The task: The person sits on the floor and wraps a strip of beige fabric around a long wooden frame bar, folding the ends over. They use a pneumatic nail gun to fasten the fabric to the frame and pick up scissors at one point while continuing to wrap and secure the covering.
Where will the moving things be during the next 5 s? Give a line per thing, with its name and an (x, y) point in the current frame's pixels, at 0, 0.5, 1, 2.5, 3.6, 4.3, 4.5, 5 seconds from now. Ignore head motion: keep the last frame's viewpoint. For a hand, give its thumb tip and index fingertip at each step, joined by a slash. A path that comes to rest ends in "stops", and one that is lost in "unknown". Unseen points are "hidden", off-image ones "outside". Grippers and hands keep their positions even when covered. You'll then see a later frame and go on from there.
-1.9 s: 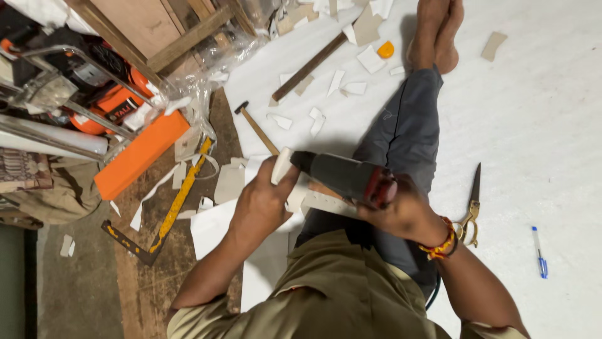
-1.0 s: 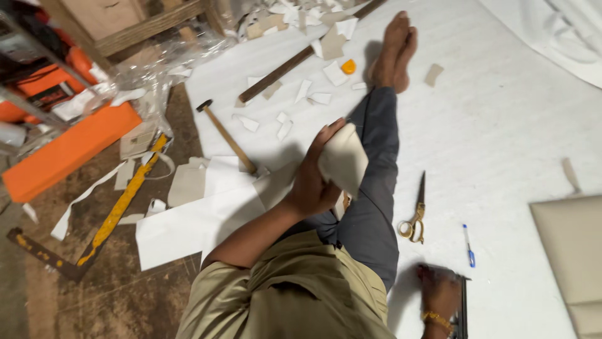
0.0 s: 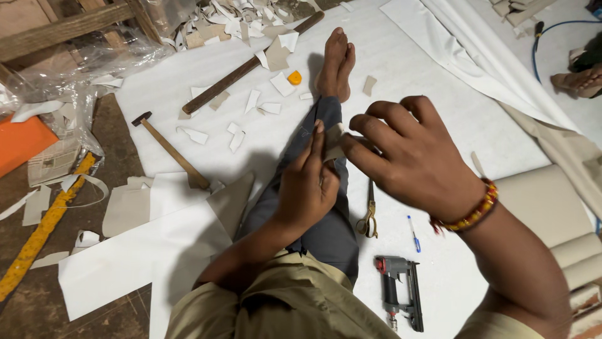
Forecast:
wooden bar wrapped in beige fabric: (333, 149) (349, 146) (359, 151) (337, 163) (343, 145) (345, 147) (347, 146) (348, 155)
left hand: (328, 166)/(318, 123) (340, 160)/(338, 128) (344, 169)/(345, 136) (330, 174)/(328, 168) (337, 163)/(332, 159) (336, 165)/(335, 162) (341, 166)/(336, 164) (338, 168)/(335, 169)
right hand: (361, 148)/(351, 142) (369, 152)/(375, 155) (364, 148)/(361, 175) (352, 176)/(349, 195) (361, 169)/(352, 152) (360, 168)/(354, 157) (355, 170)/(350, 157) (354, 175)/(353, 173)

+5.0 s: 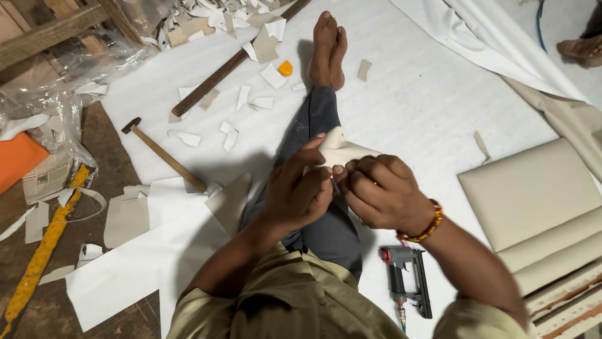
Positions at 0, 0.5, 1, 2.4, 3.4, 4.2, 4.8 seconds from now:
gray and red pneumatic nail gun: (405, 275) (405, 275) (405, 275) (405, 275) (405, 275) (407, 271) (424, 239)
wooden bar wrapped in beige fabric: (337, 155) (335, 153) (345, 152) (340, 163) (311, 159) (313, 167) (314, 165)
left hand: (327, 169)/(323, 171) (331, 178)/(327, 170) (341, 179)/(339, 167) (336, 185)/(335, 162) (308, 165)/(296, 123) (307, 167)/(300, 120) (308, 164)/(304, 119)
right hand: (344, 177)/(343, 175) (340, 169)/(341, 169) (359, 163)/(358, 162) (337, 181)/(342, 176) (308, 181)/(310, 179) (378, 265)/(398, 269) (414, 246)/(419, 241)

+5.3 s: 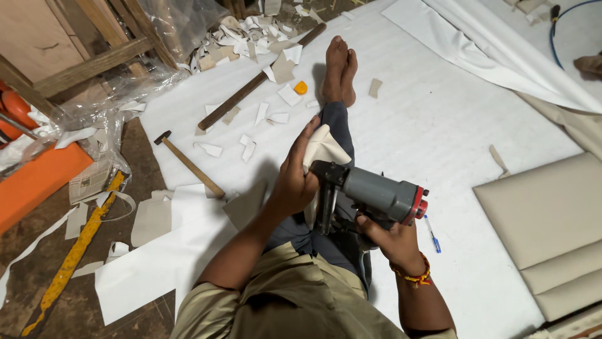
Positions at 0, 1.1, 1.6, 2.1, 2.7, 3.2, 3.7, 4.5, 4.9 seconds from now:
gray and red pneumatic nail gun: (367, 198) (421, 227) (396, 273) (395, 277) (395, 277) (395, 277) (395, 277) (396, 272) (418, 204)
left hand: (308, 173)/(311, 121) (319, 164)/(307, 123) (319, 170)/(318, 140) (316, 172)/(314, 139) (324, 174)/(320, 145) (319, 176)/(330, 145) (319, 157)/(325, 143) (324, 166)/(329, 150) (321, 168)/(328, 150)
right hand: (362, 219)/(365, 200) (408, 237)/(423, 232) (375, 260)/(387, 259) (329, 169)/(326, 160) (339, 179)/(341, 175) (332, 179)/(331, 170) (377, 188)/(376, 185) (378, 275)/(390, 269) (408, 228)/(410, 221)

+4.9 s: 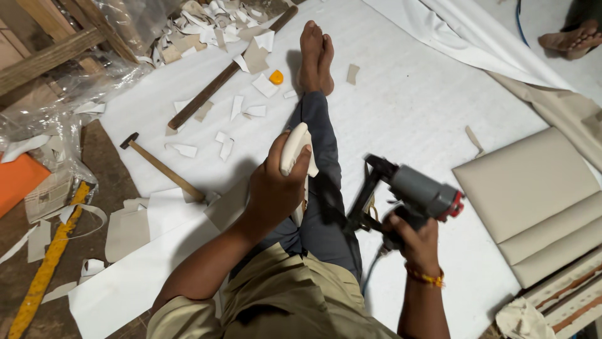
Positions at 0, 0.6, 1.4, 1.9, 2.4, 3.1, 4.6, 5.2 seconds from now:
gray and red pneumatic nail gun: (404, 198) (361, 172) (371, 171) (352, 182) (412, 180) (408, 273) (417, 271) (417, 271)
wooden bar wrapped in beige fabric: (299, 165) (295, 160) (297, 156) (295, 156) (297, 160) (315, 162) (336, 97) (306, 139)
left hand: (302, 165)/(308, 147) (297, 164)/(301, 152) (298, 154)/(305, 142) (300, 158)/(307, 146) (299, 154)/(306, 139) (319, 164)/(332, 160) (295, 199)/(298, 171) (318, 162)/(325, 115)
right hand: (394, 218)/(395, 211) (358, 196)/(357, 181) (364, 191)/(361, 175) (353, 206)/(349, 193) (402, 202)/(407, 194) (389, 271)/(405, 266) (357, 87)/(344, 78) (320, 155)/(306, 138)

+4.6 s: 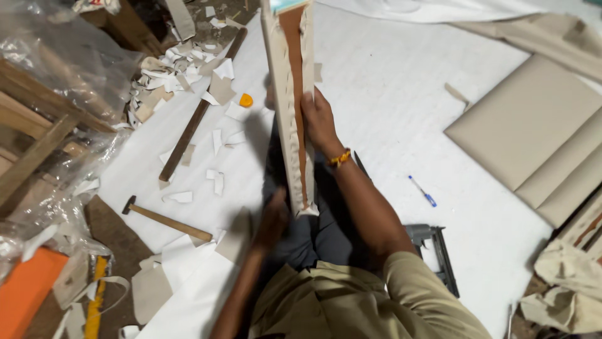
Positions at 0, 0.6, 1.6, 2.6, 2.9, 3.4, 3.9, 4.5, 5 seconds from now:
wooden bar wrapped in beige fabric: (293, 108) (270, 160) (284, 200) (269, 224) (268, 225) (268, 227) (268, 224) stops
left hand: (288, 215)/(284, 188) (279, 183)/(274, 135) (358, 235)/(354, 199) (353, 235)/(353, 229) (352, 236)/(352, 234) (354, 236)/(353, 232) (356, 239)/(357, 234) stops
right hand: (306, 93)/(294, 88) (292, 169)/(277, 156) (310, 186)/(307, 172) (361, 236)/(361, 223) (360, 237)/(365, 228) (365, 235)/(376, 229) (365, 237)/(370, 234) (369, 246)/(365, 237) (366, 237)/(366, 235)

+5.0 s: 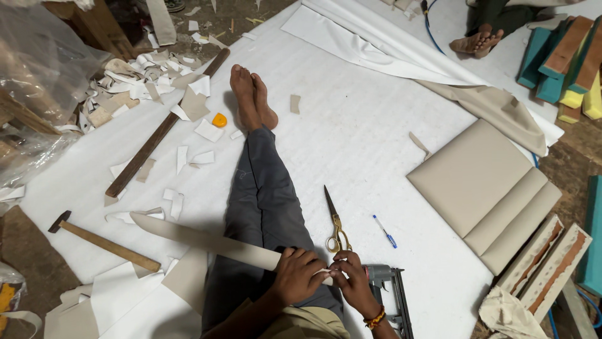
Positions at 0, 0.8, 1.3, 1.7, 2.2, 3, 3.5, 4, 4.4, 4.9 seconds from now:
wooden bar wrapped in beige fabric: (233, 249) (233, 244) (239, 243) (235, 246) (228, 248) (303, 232) (297, 221) (259, 204) (261, 205) (273, 218)
left hand: (327, 273)/(323, 269) (325, 270)/(324, 265) (328, 273)/(320, 262) (327, 289)/(317, 259) (312, 296)/(318, 253) (334, 294)/(366, 255) (303, 287)/(310, 274) (250, 294)/(227, 265) (259, 290)/(260, 281) (278, 296)/(278, 287)
right hand: (332, 270)/(332, 269) (331, 268)/(331, 266) (324, 273)/(324, 272) (317, 271)/(316, 272) (313, 263)/(311, 264) (358, 257)/(355, 256) (310, 283)/(305, 278) (236, 281)/(231, 279) (265, 290)/(267, 290) (281, 303)/(284, 302)

